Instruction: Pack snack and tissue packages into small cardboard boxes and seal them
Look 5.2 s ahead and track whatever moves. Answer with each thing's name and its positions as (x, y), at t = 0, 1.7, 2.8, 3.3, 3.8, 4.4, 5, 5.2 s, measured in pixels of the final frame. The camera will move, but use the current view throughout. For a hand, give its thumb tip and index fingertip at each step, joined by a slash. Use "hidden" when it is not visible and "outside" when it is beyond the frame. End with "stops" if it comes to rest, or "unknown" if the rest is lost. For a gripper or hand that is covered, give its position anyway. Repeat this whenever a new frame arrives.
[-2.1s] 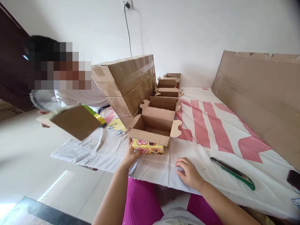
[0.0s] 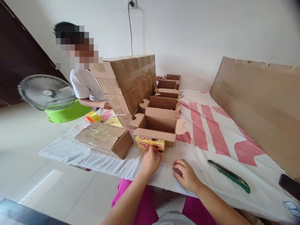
small cardboard box with notched flaps: (105, 139) (158, 164) (181, 162) (197, 168) (199, 169) (190, 170) (198, 168) (199, 170)
green utility knife: (230, 176) (230, 176) (230, 176) (230, 176) (212, 170) (188, 162) (228, 171) (234, 174)
left hand: (158, 154)/(155, 151) (142, 161)/(135, 150) (167, 173)/(166, 169) (173, 184)/(167, 159) (178, 185)/(180, 172) (178, 185)/(180, 173) (179, 182)/(181, 171) (178, 182)/(181, 171)
right hand: (174, 172)/(172, 170) (185, 172)/(181, 168) unknown

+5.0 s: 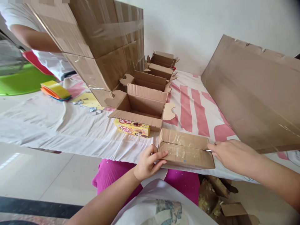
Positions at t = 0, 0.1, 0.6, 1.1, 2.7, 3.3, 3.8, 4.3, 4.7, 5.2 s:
small cardboard box with notched flaps: (186, 149) (186, 150) (189, 150) (190, 150) (191, 148) stops
green utility knife: (211, 151) (215, 153) (212, 150) (200, 147) hidden hidden hidden (219, 158) stops
left hand: (165, 161)/(168, 152) (164, 161)/(168, 152) (162, 153)/(164, 143) (168, 161)/(166, 147) (164, 147)/(162, 139) (166, 142)/(164, 141) (161, 162)/(156, 164) (175, 174)/(170, 175) stops
right hand: (217, 152)/(212, 153) (218, 154)/(213, 154) (213, 151)/(208, 151) (202, 166)/(198, 146) unknown

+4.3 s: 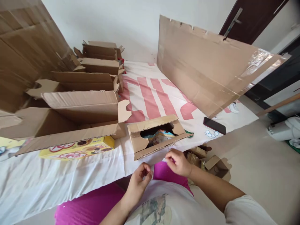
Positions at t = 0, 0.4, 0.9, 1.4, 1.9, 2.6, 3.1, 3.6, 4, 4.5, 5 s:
small cardboard box with notched flaps: (157, 137) (157, 137) (157, 137) (158, 135) (147, 145) (149, 140) (147, 138) (150, 151) (151, 150) (152, 147) (149, 144)
left hand: (152, 170)/(149, 173) (151, 170)/(148, 173) (151, 171)/(149, 175) (136, 164)/(134, 162) (126, 188)/(130, 164) (142, 167)/(149, 157) (140, 167)/(148, 158) (151, 161)/(148, 147) (126, 157)/(126, 158) (130, 157)/(127, 152) (105, 149)/(100, 147)
right hand: (166, 158)/(167, 160) (210, 127)/(210, 131) (209, 131)/(211, 133) (188, 133)/(187, 128) (185, 132)/(183, 129) (149, 160)/(146, 141) (162, 131)/(162, 113) (165, 133)/(164, 122) (165, 134)/(165, 121) (164, 132)/(165, 119) (163, 130)/(163, 118)

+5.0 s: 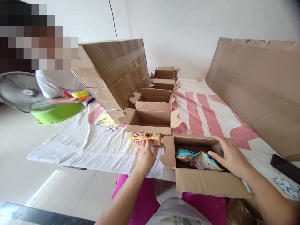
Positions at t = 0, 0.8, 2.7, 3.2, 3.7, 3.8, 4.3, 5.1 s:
yellow snack box: (144, 138) (149, 118) (140, 111) stops
small cardboard box with notched flaps: (199, 161) (199, 160) (191, 158) (189, 155) (153, 133) (155, 134) (157, 134) (159, 134)
blue and white snack bag: (199, 160) (199, 160) (197, 155) (243, 139) (202, 161) (199, 161) stops
small open cardboard box: (151, 119) (155, 103) (154, 100) stops
left hand: (155, 147)/(152, 144) (160, 125)/(156, 121) (171, 162)/(169, 157) (169, 169)/(167, 153) (137, 144)/(138, 139) (142, 147)/(140, 140) (144, 148)/(141, 138) (145, 149)/(142, 140)
right hand: (209, 150)/(211, 138) (209, 150)/(212, 138) (216, 149)/(214, 152) (254, 146)/(244, 135) (220, 156)/(217, 157) (213, 157)/(209, 157) stops

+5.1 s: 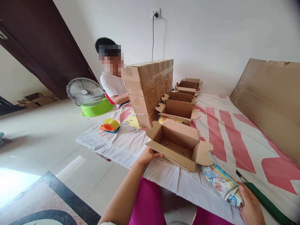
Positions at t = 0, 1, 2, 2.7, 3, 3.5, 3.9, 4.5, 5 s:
small cardboard box with notched flaps: (177, 144) (178, 145) (174, 136) (172, 134) stops
blue and white snack bag: (223, 184) (223, 184) (220, 181) (220, 181) (218, 186) (219, 191) (232, 174) (240, 133) (215, 173)
left hand: (162, 156)/(160, 146) (156, 157)/(144, 144) (170, 149)/(173, 146) (200, 182)/(197, 160) (205, 185)/(202, 164) (205, 196)/(207, 172) (225, 180)/(213, 160) (233, 132)/(223, 131) (214, 185)/(204, 166)
right hand: (238, 184)/(230, 182) (238, 184)/(230, 181) (237, 184)/(229, 181) (237, 185)/(228, 180) (234, 200)/(224, 185) (233, 210)/(229, 194) (263, 199)/(249, 183) (254, 141)/(251, 139) (234, 195)/(221, 173)

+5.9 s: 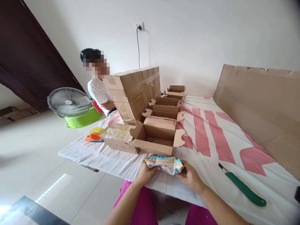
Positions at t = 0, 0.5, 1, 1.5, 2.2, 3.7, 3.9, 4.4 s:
small cardboard box with notched flaps: (157, 136) (157, 136) (159, 133) (161, 124) (161, 118) (157, 115) stops
blue and white snack bag: (164, 164) (150, 157) (155, 152) (159, 140) (159, 132) (154, 128) stops
small taped cardboard box: (120, 137) (120, 137) (120, 137) (120, 137) (120, 137) (126, 139) (137, 142) (202, 163)
left hand: (159, 166)/(157, 156) (154, 164)/(146, 156) (160, 157)/(156, 149) (164, 145)/(159, 137) (163, 136)/(159, 130) (115, 135)/(112, 133) (126, 142)/(121, 138) (180, 180)/(179, 166)
right hand: (177, 174)/(177, 163) (179, 173)/(177, 166) (179, 172)/(177, 168) (179, 172)/(177, 170) (179, 172)/(177, 171) (178, 171)/(177, 168) (180, 169)/(181, 158) (227, 176)/(225, 166)

